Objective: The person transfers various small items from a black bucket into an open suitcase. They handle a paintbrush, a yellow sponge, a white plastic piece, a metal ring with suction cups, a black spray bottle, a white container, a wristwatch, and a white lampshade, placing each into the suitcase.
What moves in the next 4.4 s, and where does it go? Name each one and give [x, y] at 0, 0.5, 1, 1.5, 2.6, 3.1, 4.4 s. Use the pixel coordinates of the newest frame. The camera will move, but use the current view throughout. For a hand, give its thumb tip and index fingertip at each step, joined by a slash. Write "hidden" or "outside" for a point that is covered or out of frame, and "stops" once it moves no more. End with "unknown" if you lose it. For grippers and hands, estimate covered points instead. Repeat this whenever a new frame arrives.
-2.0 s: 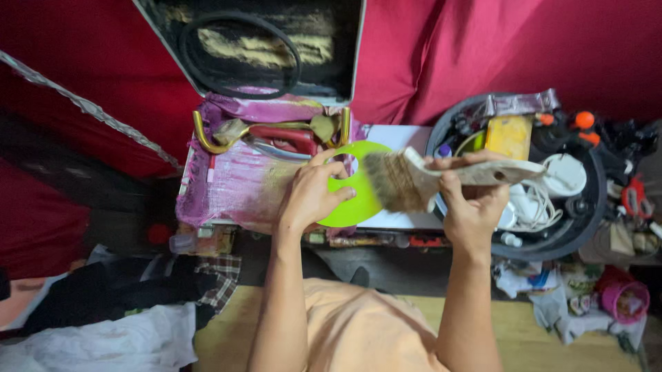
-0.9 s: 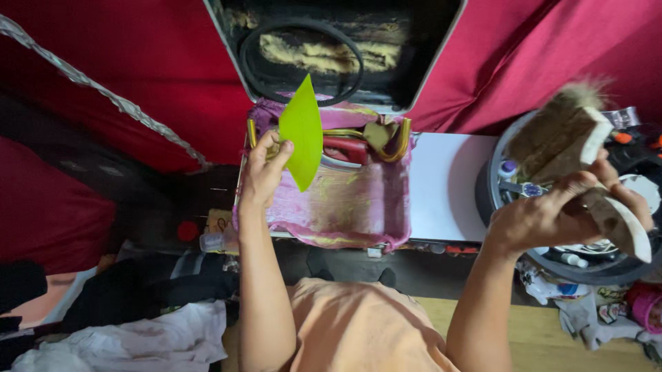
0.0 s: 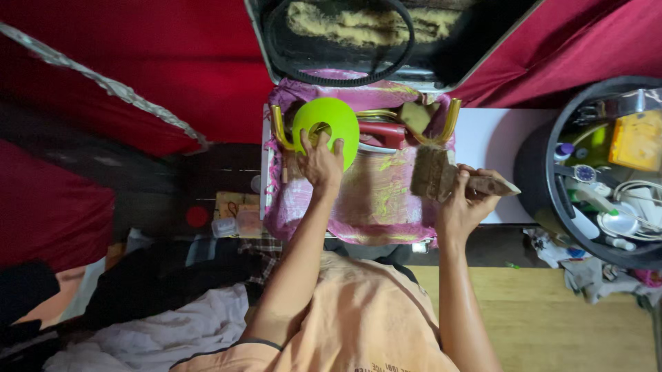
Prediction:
wide white-handled paintbrush: [453, 178] [453, 177] [384, 134] [422, 128] outside outside [658, 175]
small bottle with purple cap: [563, 152] [563, 152] [563, 152] [563, 152] [563, 152] [544, 145] [532, 157]
left hand: [342, 141]/[327, 134] [347, 144]/[326, 126] [338, 152]/[313, 119] [337, 147]/[311, 120] [557, 168]/[545, 146] [546, 159]/[543, 133] [515, 136]/[544, 142]
right hand: [464, 173]/[481, 172] [462, 169]/[479, 169] [401, 126]/[415, 122] [426, 123]/[441, 117] outside outside outside

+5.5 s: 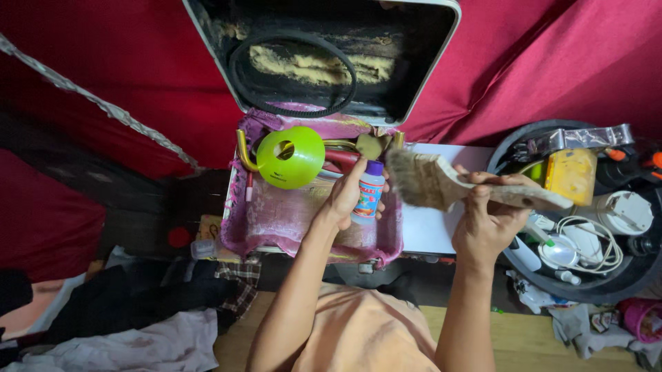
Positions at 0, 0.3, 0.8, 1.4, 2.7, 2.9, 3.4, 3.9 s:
wide white-handled paintbrush: [450, 184] [445, 192] [476, 198] [451, 209] [352, 186] [353, 186] [345, 178] [349, 178]
small bottle with purple cap: [368, 192] [365, 199] [380, 219] [368, 235] [258, 182] [261, 178] [261, 176] [256, 170]
left hand: [361, 156]/[381, 179] [362, 160]/[378, 181] [379, 185]/[391, 202] [370, 202]/[380, 220] [264, 187]/[257, 172] [266, 184]/[260, 170] [265, 183]/[259, 167] [274, 166]/[257, 153]
right hand: [482, 184]/[505, 179] [482, 190]/[506, 183] [504, 192]/[527, 187] [483, 195]/[503, 185] [375, 175]/[392, 170] [375, 177]/[393, 172] [363, 167]/[378, 162] [366, 169]/[383, 164]

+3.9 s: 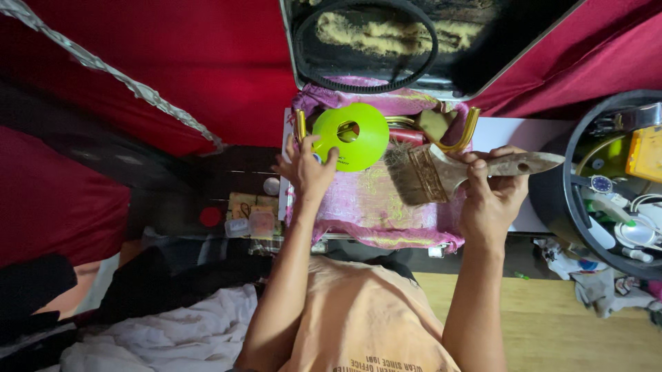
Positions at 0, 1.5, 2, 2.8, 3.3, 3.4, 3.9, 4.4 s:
wide white-handled paintbrush: [452, 170] [625, 202] [645, 210] outside outside outside outside outside
small bottle with purple cap: [317, 158] [331, 172] stops
flat yellow rectangular case: [647, 154] [647, 154] [647, 154] [647, 154] [647, 154] [647, 154] [612, 152] [619, 153]
left hand: [335, 153]/[315, 139] [554, 192]/[551, 186] [574, 194]/[572, 187] [622, 203]/[611, 195] [634, 205]/[618, 196] [634, 197]/[613, 187] [587, 161]/[572, 163] [589, 164]/[574, 166]
right hand: [477, 161]/[497, 155] [637, 205]/[640, 190] [656, 219]/[661, 204] outside outside outside outside outside

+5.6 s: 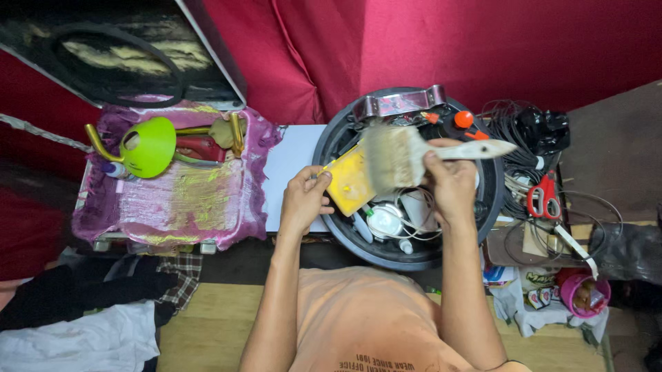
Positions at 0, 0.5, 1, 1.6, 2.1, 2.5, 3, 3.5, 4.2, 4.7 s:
wide white-handled paintbrush: [419, 156] [387, 149] [320, 157] [318, 165] [314, 170] [286, 176] [264, 187] [254, 184] [252, 182] [267, 179]
flat yellow rectangular case: [349, 180] [297, 154] [214, 159] [201, 166] [218, 200] [243, 195] [255, 188] [261, 187] [243, 181] [230, 178]
left hand: [329, 172]/[327, 169] [295, 167]/[286, 149] [226, 173]/[218, 154] [183, 186]/[191, 185] [212, 218]/[214, 220] [244, 214]/[242, 217] [258, 205]/[257, 205] [261, 205]/[265, 205] [243, 195]/[245, 201] [237, 209]/[236, 202]
right hand: [427, 154]/[431, 145] [399, 149]/[411, 141] [341, 155]/[351, 146] [336, 167]/[347, 163] [332, 169]/[341, 164] [308, 177]/[317, 172] [286, 192]/[299, 187] [276, 188]/[291, 184] [273, 187]/[286, 180] [271, 187]/[277, 177]

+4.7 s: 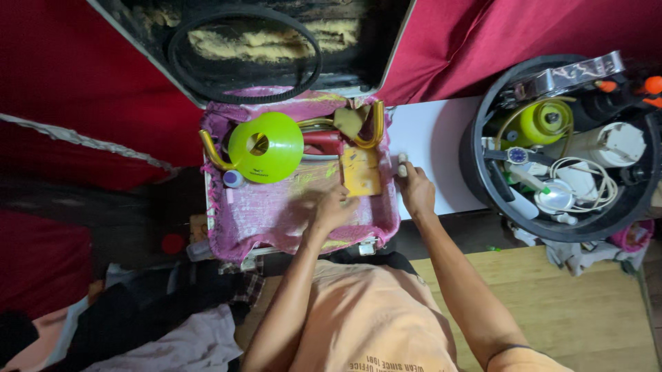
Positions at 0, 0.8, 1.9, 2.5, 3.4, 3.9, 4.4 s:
white plastic circuit breaker: [623, 143] [623, 143] [623, 143] [623, 143] [636, 148] [549, 165] [418, 204]
left hand: [356, 202]/[346, 195] [365, 216]/[355, 205] [517, 176]/[508, 163] [582, 163]/[603, 124] [604, 167]/[619, 135] [531, 189]/[530, 150] [407, 227]/[397, 197]
right hand: [397, 176]/[402, 164] [408, 181]/[406, 160] [618, 188]/[623, 177] [614, 176]/[643, 144] [627, 176]/[655, 148] [550, 189]/[569, 153] [430, 226]/[437, 193]

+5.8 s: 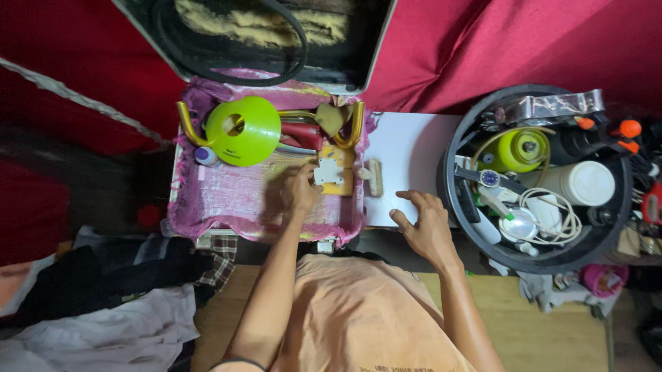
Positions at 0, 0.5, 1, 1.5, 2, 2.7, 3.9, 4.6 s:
white plastic circuit breaker: [328, 172] [333, 163] [336, 157] stops
flat black phone-like device: [467, 203] [467, 203] [467, 203] [467, 203] [467, 203] [467, 203] [486, 200] [374, 199]
left hand: [322, 189]/[316, 168] [326, 178]/[320, 158] [326, 170]/[319, 152] [333, 165]/[327, 155] [436, 178]/[428, 164] [447, 182]/[461, 169] [463, 186]/[470, 181] [353, 194]/[338, 174]
right hand: [393, 214]/[400, 196] [390, 227]/[399, 211] [386, 227]/[397, 214] [398, 220]/[405, 204] [491, 231]/[490, 211] [510, 221]/[515, 200] [497, 204]/[492, 197] [400, 212]/[396, 213]

